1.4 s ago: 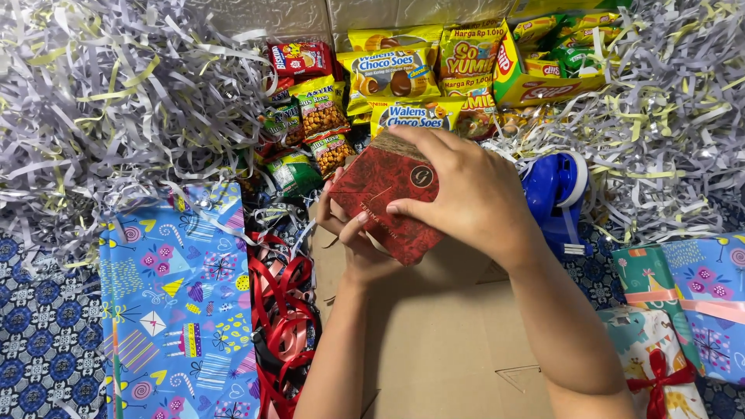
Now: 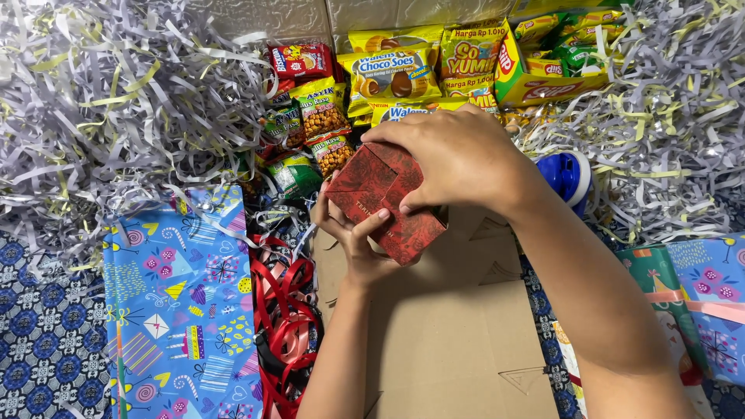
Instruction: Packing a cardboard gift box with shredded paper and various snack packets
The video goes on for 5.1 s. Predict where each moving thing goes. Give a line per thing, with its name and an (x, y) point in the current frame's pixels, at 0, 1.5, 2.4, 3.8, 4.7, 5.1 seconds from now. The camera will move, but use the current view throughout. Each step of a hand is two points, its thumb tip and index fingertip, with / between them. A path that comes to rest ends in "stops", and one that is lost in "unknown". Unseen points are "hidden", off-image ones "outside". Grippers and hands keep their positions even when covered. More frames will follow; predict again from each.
red gift box with brown floral lid: (387, 198) (385, 204) (379, 198) (372, 197) (355, 199) (352, 201)
left hand: (415, 242)/(385, 218) (426, 236)/(389, 211) (415, 237)/(350, 214) (409, 257)/(336, 215) (298, 203)/(328, 175) (303, 208)/(329, 171)
right hand: (403, 213)/(368, 137) (394, 196)/(373, 150) (414, 197)/(403, 199) (389, 194)/(368, 180) (406, 245)/(365, 192) (392, 245)/(346, 219)

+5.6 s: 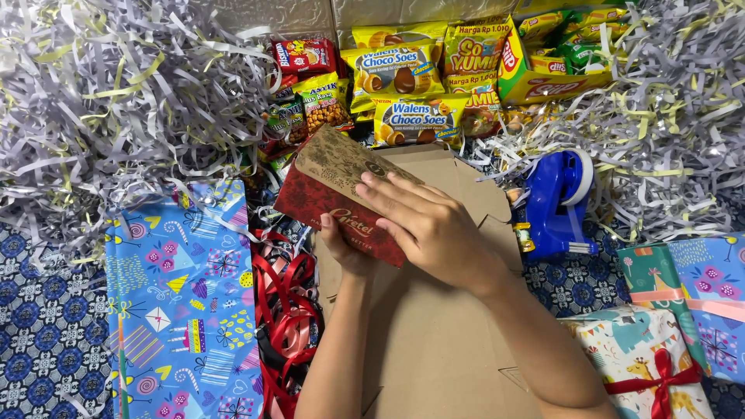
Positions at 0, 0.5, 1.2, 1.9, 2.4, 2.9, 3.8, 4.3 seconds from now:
red gift box with brown floral lid: (352, 194) (360, 193) (388, 206) (382, 207) (372, 201) (380, 198) (393, 191) (400, 190)
left hand: (316, 214)/(341, 180) (390, 234)/(364, 198) (416, 249)/(375, 220) (430, 255)/(383, 236) (426, 247)/(369, 228) (422, 243)/(363, 224) (348, 146)/(332, 136) (417, 256)/(376, 206)
right hand: (373, 223)/(350, 189) (381, 236)/(378, 176) (391, 222)/(387, 135) (403, 209)/(389, 178) (399, 184)/(379, 170) (417, 177)/(391, 169) (424, 167)/(397, 160) (411, 188)/(408, 160)

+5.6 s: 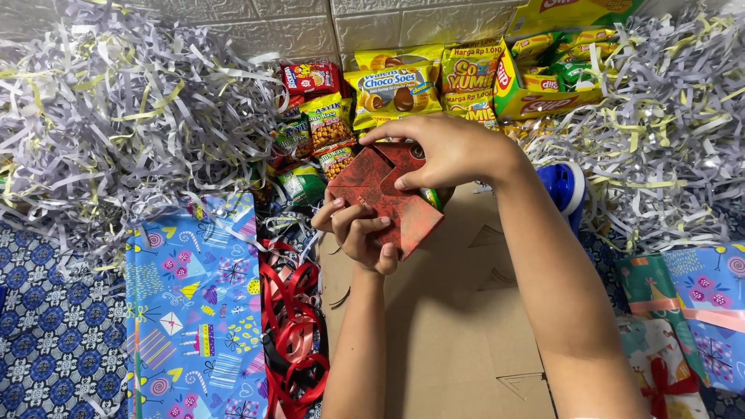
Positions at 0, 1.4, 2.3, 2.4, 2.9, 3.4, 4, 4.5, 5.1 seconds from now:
red gift box with brown floral lid: (387, 197) (372, 180) (372, 180) (369, 180) (365, 180) (363, 181) (366, 182) (380, 182) (392, 182)
left hand: (390, 249)/(387, 227) (382, 222)/(300, 175) (381, 226)/(320, 166) (378, 226)/(314, 165) (366, 222)/(320, 170) (373, 222)/(325, 171) (380, 229)/(326, 169) (415, 222)/(340, 173) (440, 224)/(380, 187)
right hand: (395, 187)/(362, 142) (409, 200)/(371, 164) (410, 188)/(383, 164) (410, 182)/(380, 162) (389, 183)/(387, 182) (344, 192)/(337, 155) (363, 184)/(376, 191) (399, 184)/(396, 207) (392, 181)/(390, 132)

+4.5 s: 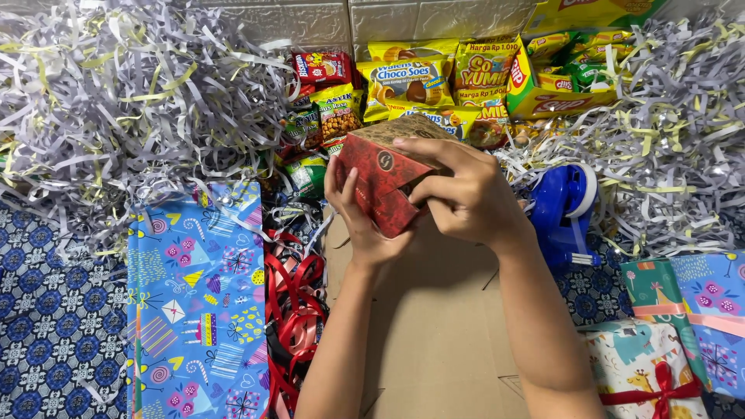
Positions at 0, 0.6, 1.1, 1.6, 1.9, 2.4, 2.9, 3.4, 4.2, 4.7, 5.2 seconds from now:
red gift box with brown floral lid: (396, 177) (408, 178) (409, 179) (397, 174) (402, 171) (398, 172) (409, 153) (400, 161) (410, 177) (409, 178) (411, 183)
left hand: (428, 219)/(355, 167) (453, 222)/(397, 182) (426, 226)/(369, 188) (394, 219)/(341, 172) (387, 213)/(362, 161) (374, 210)/(372, 190) (372, 204)/(383, 173) (381, 205)/(384, 191) (404, 214)/(398, 201) (356, 190)/(337, 151) (369, 186)/(343, 145)
right hand: (417, 180)/(413, 204) (408, 176)/(409, 126) (409, 197)/(393, 146) (396, 218)/(373, 158) (415, 197)/(403, 179) (402, 224)/(393, 187) (452, 195)/(425, 158) (432, 209)/(414, 180) (441, 219)/(425, 190) (440, 155)/(466, 125) (438, 171)/(456, 130)

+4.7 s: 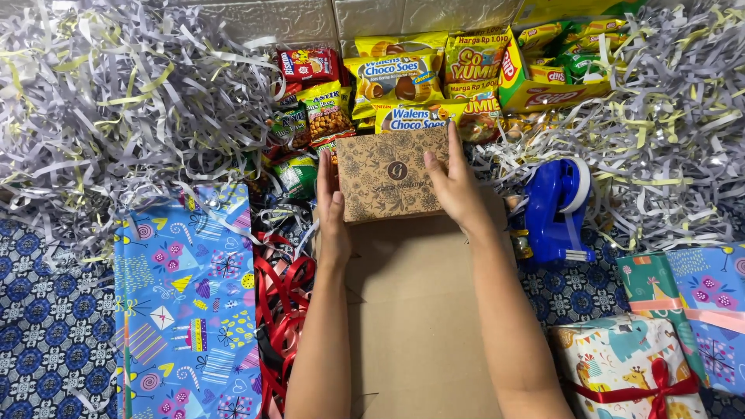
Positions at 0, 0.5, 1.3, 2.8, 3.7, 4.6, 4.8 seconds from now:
left hand: (340, 191)/(321, 151) (353, 187)/(327, 144) (410, 232)/(404, 209) (361, 192)/(331, 148) (354, 199)/(362, 163) (361, 201)/(342, 147) (362, 201)/(341, 145)
right hand: (427, 152)/(453, 120) (425, 169)/(443, 126) (428, 170)/(430, 126) (430, 152)/(450, 120) (371, 232)/(367, 226) (436, 221)/(424, 197) (429, 232)/(418, 192)

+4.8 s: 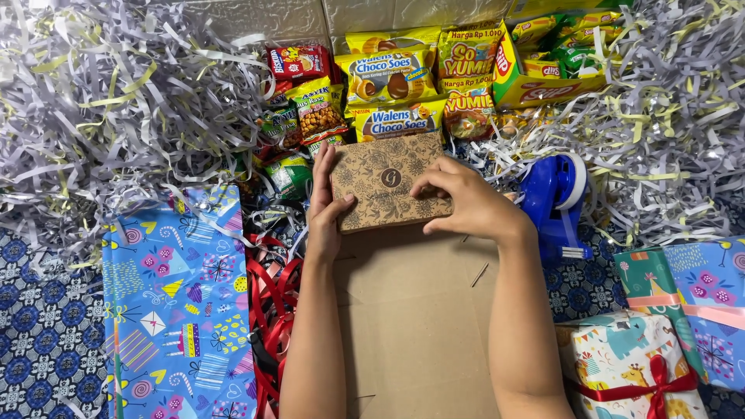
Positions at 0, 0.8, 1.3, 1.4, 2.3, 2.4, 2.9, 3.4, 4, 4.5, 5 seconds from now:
left hand: (354, 202)/(332, 145) (344, 190)/(320, 151) (345, 189)/(335, 144) (346, 190)/(335, 144) (346, 191)/(335, 144) (346, 190)/(335, 144) (336, 184)/(319, 151) (346, 186)/(319, 146) (383, 220)/(381, 216) (383, 214)/(381, 214) (360, 209)/(381, 213)
right hand: (423, 232)/(412, 191) (430, 155)/(436, 126) (375, 237)/(368, 207) (377, 236)/(372, 213) (402, 227)/(386, 209) (399, 235)/(382, 209) (436, 140)/(436, 116) (434, 150)/(436, 113) (430, 158)/(425, 117) (427, 224)/(409, 179) (398, 240)/(387, 186)

